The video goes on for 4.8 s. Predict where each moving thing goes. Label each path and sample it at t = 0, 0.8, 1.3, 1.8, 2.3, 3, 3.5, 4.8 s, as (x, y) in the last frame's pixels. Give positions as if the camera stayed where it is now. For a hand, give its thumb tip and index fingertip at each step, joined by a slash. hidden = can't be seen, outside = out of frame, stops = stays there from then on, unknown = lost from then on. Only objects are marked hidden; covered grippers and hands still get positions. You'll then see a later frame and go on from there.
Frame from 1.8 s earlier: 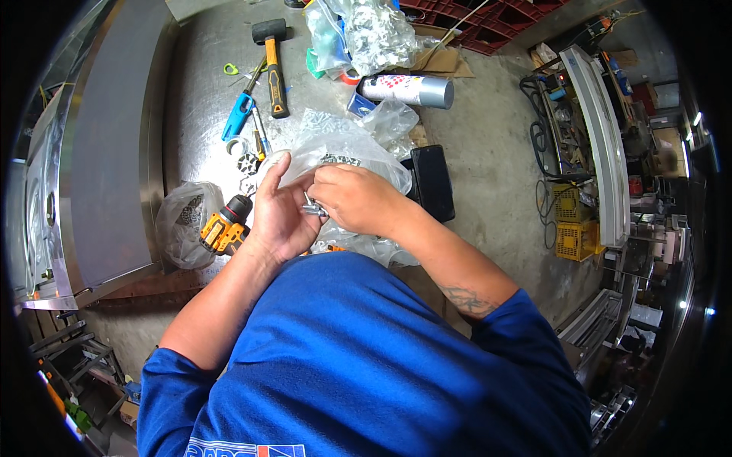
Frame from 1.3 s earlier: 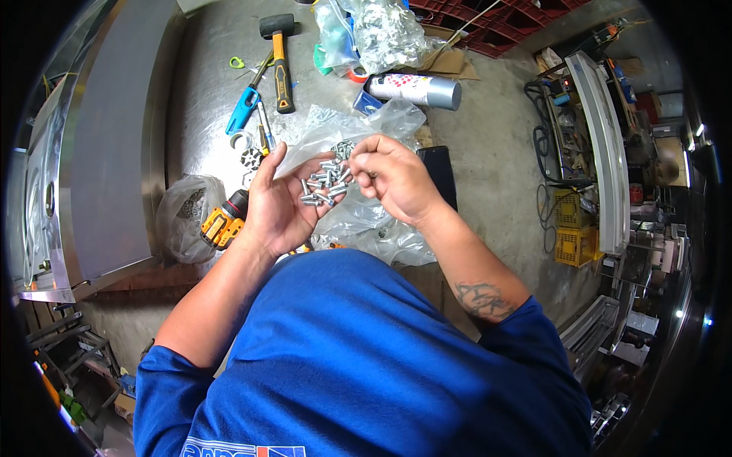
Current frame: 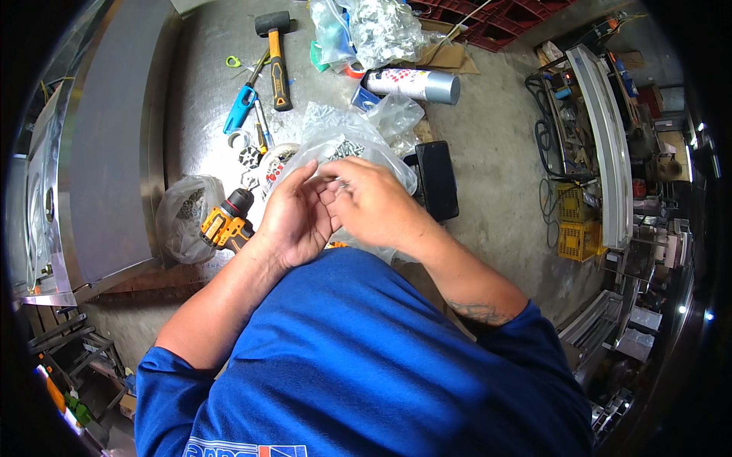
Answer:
clear plastic bag of bolts: (349, 149) (344, 149) (338, 133) (332, 162) (343, 152) stops
handful of silver bolts: (342, 186) hidden hidden (352, 173) (364, 177) (363, 186) (352, 192) (355, 169)
left hand: (312, 162)/(340, 175) (359, 187)/(353, 180) (337, 161)/(329, 165) (290, 166)/(259, 196) (336, 214)/(348, 222) (348, 183)/(336, 171) (335, 180)/(337, 185) (279, 184)/(340, 164)
right hand: (343, 192)/(326, 178) (323, 147)/(321, 134) (316, 142)/(315, 129) (349, 157)/(342, 157) (389, 155)/(353, 151) (378, 164)/(341, 158) (366, 176)/(335, 169) (359, 167)/(345, 155)

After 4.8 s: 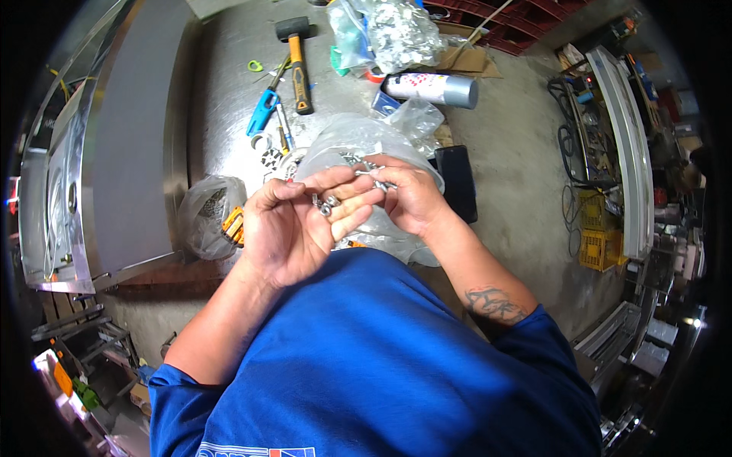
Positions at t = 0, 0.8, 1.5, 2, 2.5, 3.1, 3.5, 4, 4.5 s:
handful of silver bolts: (372, 174) (375, 169) (384, 174) (383, 177) (380, 201) (383, 212) (389, 197) (382, 198) (331, 272)
handful of small steel nuts: (326, 205) (298, 240) (306, 246) (302, 244) (304, 243) (306, 245) (307, 245) (303, 247) hidden
left hand: (295, 187)/(354, 169) (288, 248)/(316, 204) (293, 224)/(330, 216) (287, 222)/(328, 214) (288, 218)/(327, 211) (291, 221)/(331, 216) (288, 219)/(327, 216) (285, 222)/(324, 216) (241, 278)/(242, 315)
right hand: (376, 172)/(362, 160) (380, 150)/(368, 150) (389, 171)/(378, 161) (384, 174)/(371, 164) (405, 174)/(371, 171) (408, 190)/(373, 182) (415, 173)/(377, 167) (442, 157)/(367, 169) (314, 228)/(312, 264)

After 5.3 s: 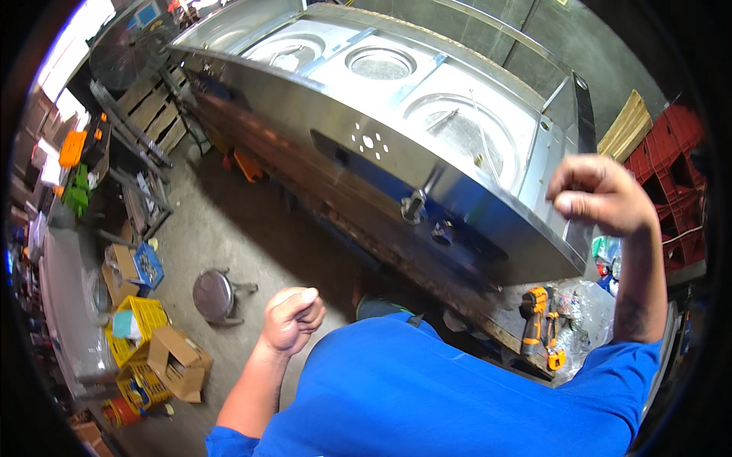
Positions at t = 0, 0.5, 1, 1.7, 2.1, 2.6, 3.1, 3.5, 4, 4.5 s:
handful of silver bolts: hidden hidden hidden hidden (363, 70) (349, 75) hidden hidden hidden hidden
round steel valve plate with knob: hidden (360, 109) (360, 109) (360, 109) (360, 109) (364, 115) (266, 43) (261, 115) (284, 132) (272, 117)
left hand: (306, 290)/(292, 317) (213, 73)/(195, 94) (306, 104)/(311, 108) (305, 92)/(312, 96) (339, 101)/(349, 100) (352, 122)/(378, 114) (233, 32)/(305, 34) (235, 116)/(294, 103) (253, 121)/(307, 94) (277, 116)/(291, 119)
right hand: (556, 206)/(549, 200) (388, 78)/(387, 77) (326, 115)/(327, 119) (335, 119)/(334, 120) (364, 70)/(366, 71) (343, 73)/(353, 69) (278, 145)/(284, 146) (276, 160)/(283, 155) (293, 158)/(309, 152) (287, 138)/(302, 136)

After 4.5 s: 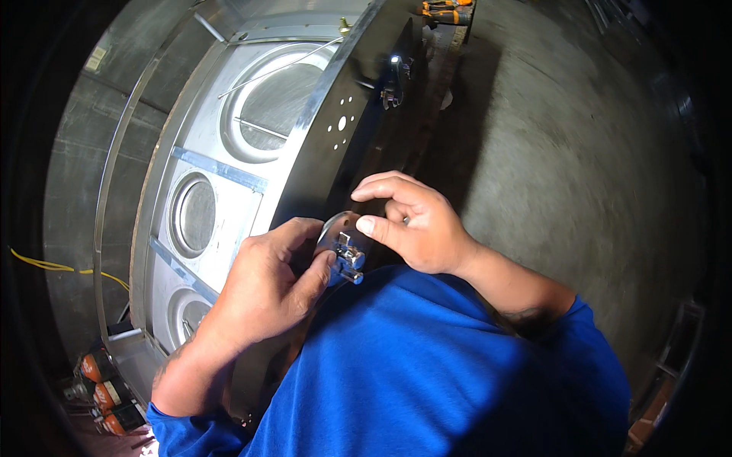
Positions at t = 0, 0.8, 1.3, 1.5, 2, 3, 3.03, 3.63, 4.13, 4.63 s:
round steel valve plate with knob: (343, 248) (350, 127) (342, 121) (342, 119) (333, 119) (305, 130) (307, 130) (317, 133) (327, 124) (330, 121)
left hand: (331, 254)/(328, 234) (321, 156)/(295, 86) (321, 145)/(296, 84) (319, 133)/(297, 80) (317, 133)/(299, 76) (301, 136)/(268, 72) (302, 137)/(268, 74) (309, 142)/(274, 75) (310, 137)/(272, 76) (314, 136)/(293, 59)
right hand: (364, 225)/(355, 205) (356, 153)/(355, 135) (334, 146)/(343, 132) (330, 142)/(339, 134) (325, 141)/(330, 129) (381, 188)/(388, 183) (381, 183)/(387, 179) (365, 147)/(360, 140) (344, 128)/(344, 118) (340, 124)/(342, 115)

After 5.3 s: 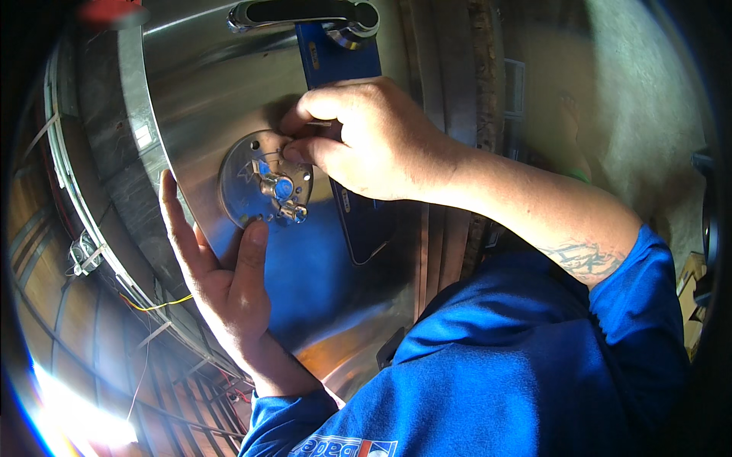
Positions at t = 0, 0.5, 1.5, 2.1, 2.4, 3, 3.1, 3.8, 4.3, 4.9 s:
round steel valve plate with knob: (268, 181) (271, 186) (270, 164) (252, 163) (254, 166) (260, 167) (256, 163) (279, 176) (267, 180) (267, 174)
left hand: (256, 222)/(168, 177) (236, 214)/(166, 178) (239, 201)/(170, 160) (241, 215)/(161, 169) (242, 214)/(165, 169) (208, 214)/(161, 170) (204, 209)/(158, 164) (261, 217)/(182, 176) (253, 220)/(164, 182) (257, 217)/(165, 177)
right hand: (298, 156)/(297, 136) (311, 189)/(296, 140) (301, 214)/(274, 145) (280, 196)/(271, 159) (283, 199)/(270, 162) (291, 184)/(297, 159) (284, 177)/(294, 156) (312, 196)/(313, 164) (320, 186)/(291, 132) (324, 169)/(285, 125)

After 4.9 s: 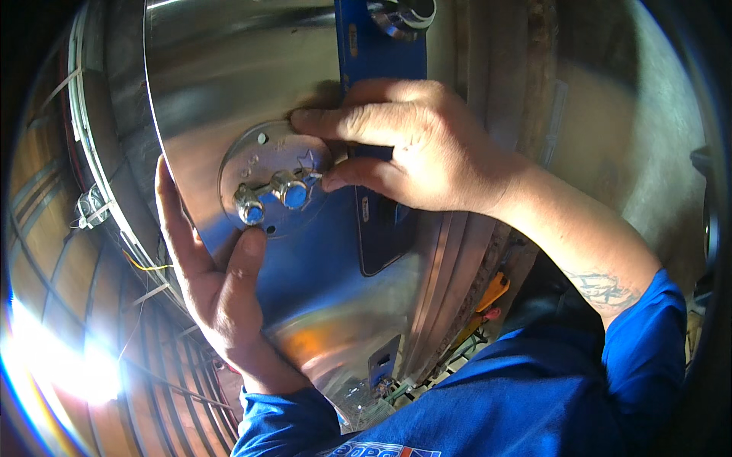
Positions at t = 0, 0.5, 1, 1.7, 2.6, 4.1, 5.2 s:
left hand: (257, 230)/(163, 165) (262, 231)/(159, 161) (253, 225)/(160, 157) (245, 221)/(161, 159) (247, 217)/(160, 154) (237, 212)/(151, 154) (231, 219)/(152, 162)
right hand: (342, 179)/(303, 125) (338, 166)/(290, 118) (329, 124)/(313, 92) (316, 158)/(280, 113) (316, 138)/(315, 118) (301, 112)/(290, 94) (327, 120)/(302, 112)

